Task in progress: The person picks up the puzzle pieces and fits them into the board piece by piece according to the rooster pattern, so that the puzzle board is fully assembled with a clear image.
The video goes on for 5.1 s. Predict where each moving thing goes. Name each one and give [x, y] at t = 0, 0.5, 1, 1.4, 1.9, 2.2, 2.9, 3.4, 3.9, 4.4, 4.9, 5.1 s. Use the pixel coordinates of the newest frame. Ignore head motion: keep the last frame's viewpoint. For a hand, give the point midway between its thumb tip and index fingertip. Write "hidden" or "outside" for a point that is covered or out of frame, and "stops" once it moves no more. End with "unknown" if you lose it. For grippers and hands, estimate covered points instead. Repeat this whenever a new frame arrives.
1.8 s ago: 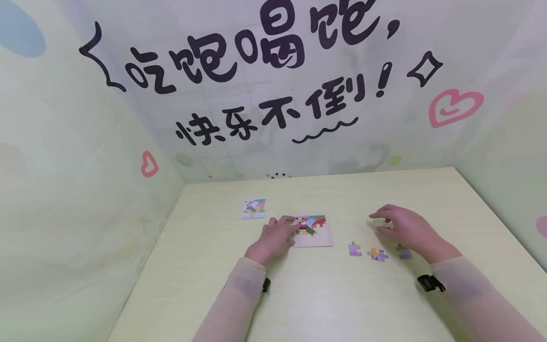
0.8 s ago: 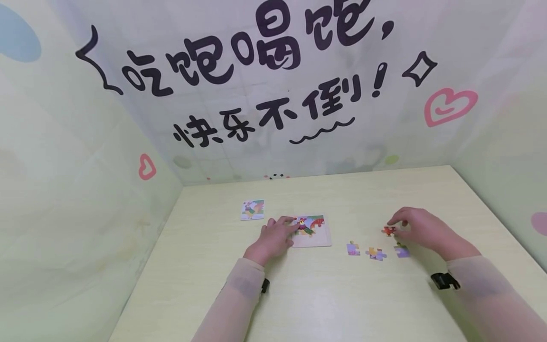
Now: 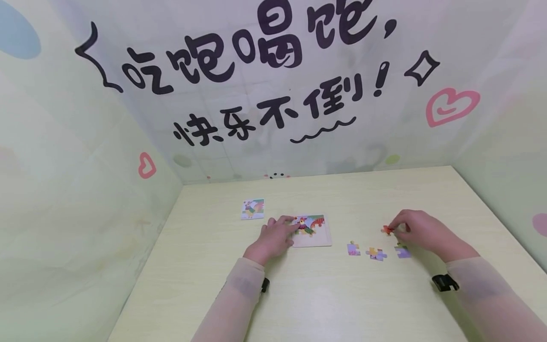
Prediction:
red and orange puzzle piece: [388, 230] [386, 230] [386, 230] [383, 229] [368, 226] [359, 226] [338, 228] [328, 230] [321, 229] stops
right hand: [394, 235] [391, 234] [390, 236] [388, 234] [374, 231] [366, 232] [344, 234] [332, 234] [328, 234] stops

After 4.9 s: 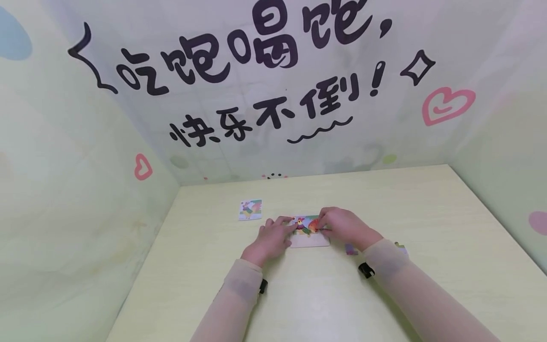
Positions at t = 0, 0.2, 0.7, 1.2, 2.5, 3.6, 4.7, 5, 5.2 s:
purple and pink puzzle piece: [351, 250] [351, 250] [351, 250] [351, 250] [351, 250] [350, 249] [331, 245] [326, 243] [323, 242]
right hand: [321, 234] [321, 235] [321, 237] [326, 238] [351, 243] [354, 253] [334, 250] [330, 249] [327, 248]

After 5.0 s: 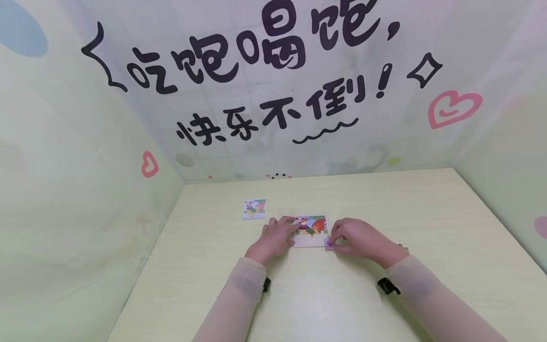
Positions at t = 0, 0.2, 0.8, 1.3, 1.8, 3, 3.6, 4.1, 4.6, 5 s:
purple and pink puzzle piece: [330, 243] [327, 242] [317, 240] [308, 241] [305, 238] stops
right hand: [333, 250] [331, 249] [319, 246] [313, 245] [308, 243] stops

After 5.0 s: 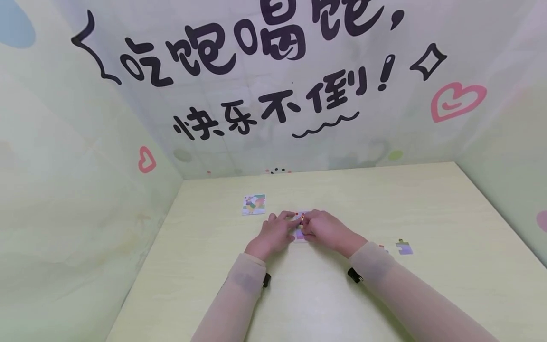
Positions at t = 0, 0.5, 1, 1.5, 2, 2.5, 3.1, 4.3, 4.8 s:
yellow and purple puzzle piece: [381, 247] [381, 247] [381, 247] [381, 247] [381, 247] [381, 247] [376, 249] [376, 250] [368, 249]
right hand: [308, 238] [307, 238] [307, 237] [309, 236] [342, 234] [363, 238] [374, 248] [379, 256] [373, 254]

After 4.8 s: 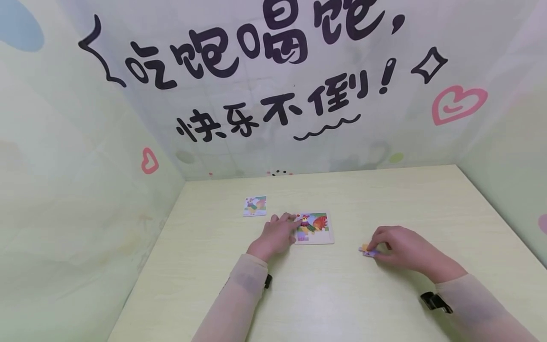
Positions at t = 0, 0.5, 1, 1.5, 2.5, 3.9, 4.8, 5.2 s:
yellow and purple puzzle piece: [369, 251] [358, 248] [345, 245] [337, 242] [320, 237] [313, 237] stops
right hand: [374, 256] [361, 255] [350, 251] [341, 248] [323, 242] [318, 240] stops

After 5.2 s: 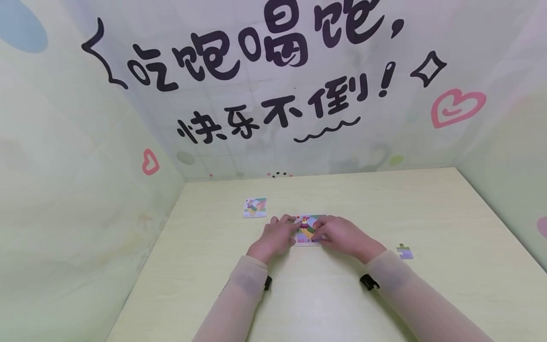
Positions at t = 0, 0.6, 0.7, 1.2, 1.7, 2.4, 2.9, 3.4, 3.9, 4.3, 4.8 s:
right hand: [318, 244] [327, 241] [329, 241] [344, 241] [359, 240] [383, 243] [394, 247] [404, 252] [409, 255] stops

